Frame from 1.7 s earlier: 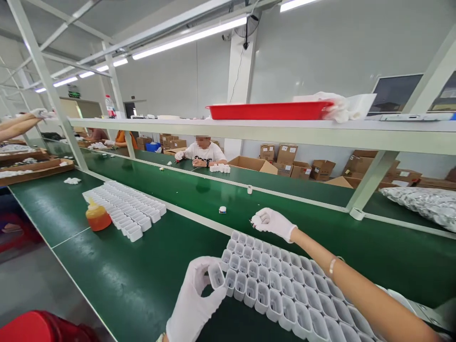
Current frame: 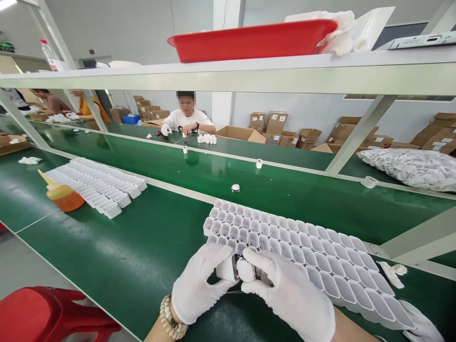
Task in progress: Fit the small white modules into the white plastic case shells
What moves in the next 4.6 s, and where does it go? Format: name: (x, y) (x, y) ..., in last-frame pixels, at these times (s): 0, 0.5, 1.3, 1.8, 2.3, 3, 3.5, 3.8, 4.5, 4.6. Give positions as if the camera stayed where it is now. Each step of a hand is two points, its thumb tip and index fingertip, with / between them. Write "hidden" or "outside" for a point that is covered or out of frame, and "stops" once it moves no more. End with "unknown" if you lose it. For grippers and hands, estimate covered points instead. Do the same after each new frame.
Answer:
white plastic case shell: (227, 269) (229, 272) (237, 254) hidden hidden (332, 211) stops
white plastic case shell: (208, 226) (208, 226) (208, 226) (209, 225) (205, 225) (225, 252) (225, 255) (226, 256) stops
small white module: (245, 271) (244, 273) (245, 254) hidden hidden (332, 210) stops
small white module: (235, 188) (235, 188) (235, 188) (235, 188) (237, 206) (243, 252) stops
left hand: (229, 274)/(234, 254) (231, 279)/(234, 257) (229, 264)/(231, 238) (202, 233)/(209, 235) (208, 227)/(205, 229) (226, 258)/(233, 241) (229, 260)/(236, 247) (228, 262)/(235, 249) (225, 261)/(231, 257) (224, 260)/(228, 257)
right hand: (248, 285)/(257, 289) (242, 289)/(248, 287) (239, 245)/(240, 250) (282, 199)/(285, 195) unknown

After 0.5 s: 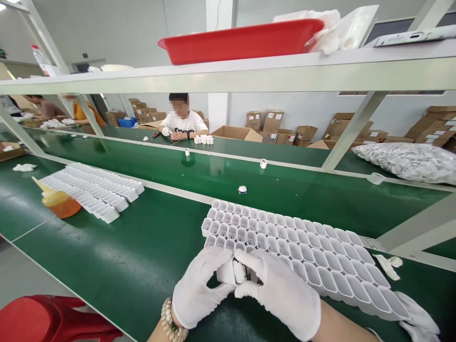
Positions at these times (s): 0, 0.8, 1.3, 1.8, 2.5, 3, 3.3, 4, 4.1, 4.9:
white plastic case shell: (227, 272) (234, 253) hidden hidden (325, 207) stops
white plastic case shell: (206, 226) (206, 226) (208, 225) (203, 226) (223, 252) (223, 255) (225, 256) (226, 257) (226, 258) (228, 262)
small white module: (239, 272) (241, 253) hidden hidden (325, 206) stops
small white module: (242, 190) (242, 190) (242, 190) (241, 206) (238, 252) (237, 253) (237, 255) (240, 252) (239, 252) (238, 257)
left hand: (230, 278)/(233, 257) (228, 264)/(229, 238) (201, 233)/(208, 236) (206, 227)/(204, 230) (225, 258)/(231, 241) (228, 260)/(234, 246) (227, 262)/(233, 248) (224, 261)/(229, 257) (223, 260)/(226, 257) (221, 263)/(226, 269)
right hand: (241, 288)/(247, 285) (238, 245)/(239, 249) (280, 197)/(282, 192) unknown

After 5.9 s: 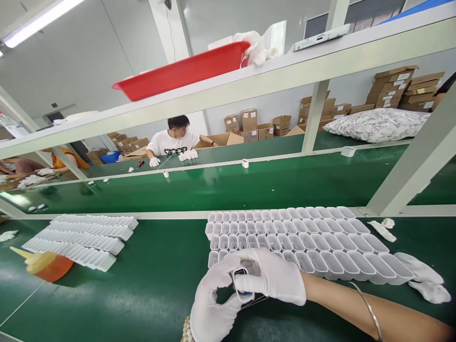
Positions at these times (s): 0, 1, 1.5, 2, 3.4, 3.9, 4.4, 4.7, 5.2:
white plastic case shell: (243, 286) (235, 284) (234, 282) (237, 285) (246, 241) (258, 225) (271, 208) stops
small white module: (242, 283) (236, 282) (237, 279) (241, 281) (248, 241) (259, 224) (270, 206) stops
metal tweezers: (253, 302) (253, 302) (253, 302) (253, 302) (253, 302) (253, 302) (267, 298) (252, 304) hidden
left hand: (242, 293)/(231, 286) (247, 296)/(235, 256) (241, 296)/(231, 253) (246, 300)/(232, 255) (233, 268)/(217, 237) (193, 229)/(187, 220) (200, 213)/(200, 210) (198, 217)/(199, 215) (199, 219)/(200, 218)
right hand: (234, 292)/(219, 278) (232, 294)/(230, 290) (248, 276)/(242, 283) (246, 278)/(264, 289) (243, 242)/(247, 248) (246, 201)/(243, 193) (250, 307)/(245, 293) (250, 305)/(248, 298) (248, 312)/(236, 302)

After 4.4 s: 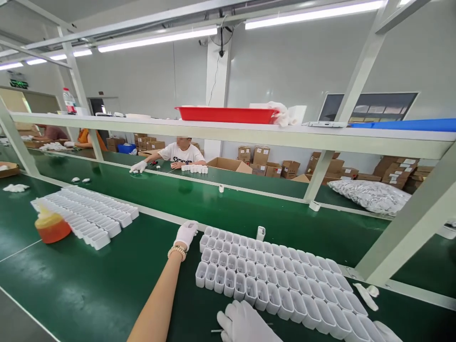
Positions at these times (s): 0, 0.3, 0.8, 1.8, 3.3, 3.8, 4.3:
metal tweezers: (239, 329) (222, 331) hidden hidden (225, 340) stops
left hand: (196, 224)/(196, 222) (192, 227)/(193, 226) (192, 230)/(193, 230) (197, 225)/(197, 228) (196, 242)/(198, 253) (196, 242)/(198, 255) (195, 250)/(193, 266)
right hand: (217, 339)/(216, 322) (217, 336)/(217, 329) outside/(204, 328) outside/(212, 337) (224, 323)/(214, 303) (221, 320)/(214, 297) (222, 320)/(215, 296)

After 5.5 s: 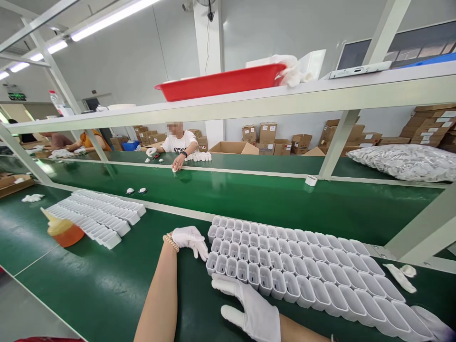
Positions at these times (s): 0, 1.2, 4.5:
small white module: (142, 190) (142, 190) (199, 187)
left hand: (206, 240)/(206, 255) (208, 227)/(213, 228) unknown
right hand: (220, 312)/(211, 287) (224, 325)/(209, 331) (206, 192)/(208, 190)

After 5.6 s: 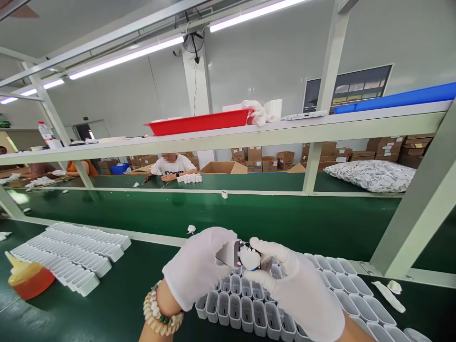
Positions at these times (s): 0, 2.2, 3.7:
white plastic case shell: (228, 254) (262, 231) (262, 231)
white plastic case shell: hidden (200, 230) (226, 251)
small white module: (249, 257) (262, 229) (262, 229)
small white module: (191, 229) (234, 232) (250, 253)
left hand: (223, 264)/(235, 242) (206, 228)/(203, 225) (222, 259)/(235, 243)
right hand: (249, 275)/(242, 248) (219, 225)/(222, 225) (253, 263)/(241, 252)

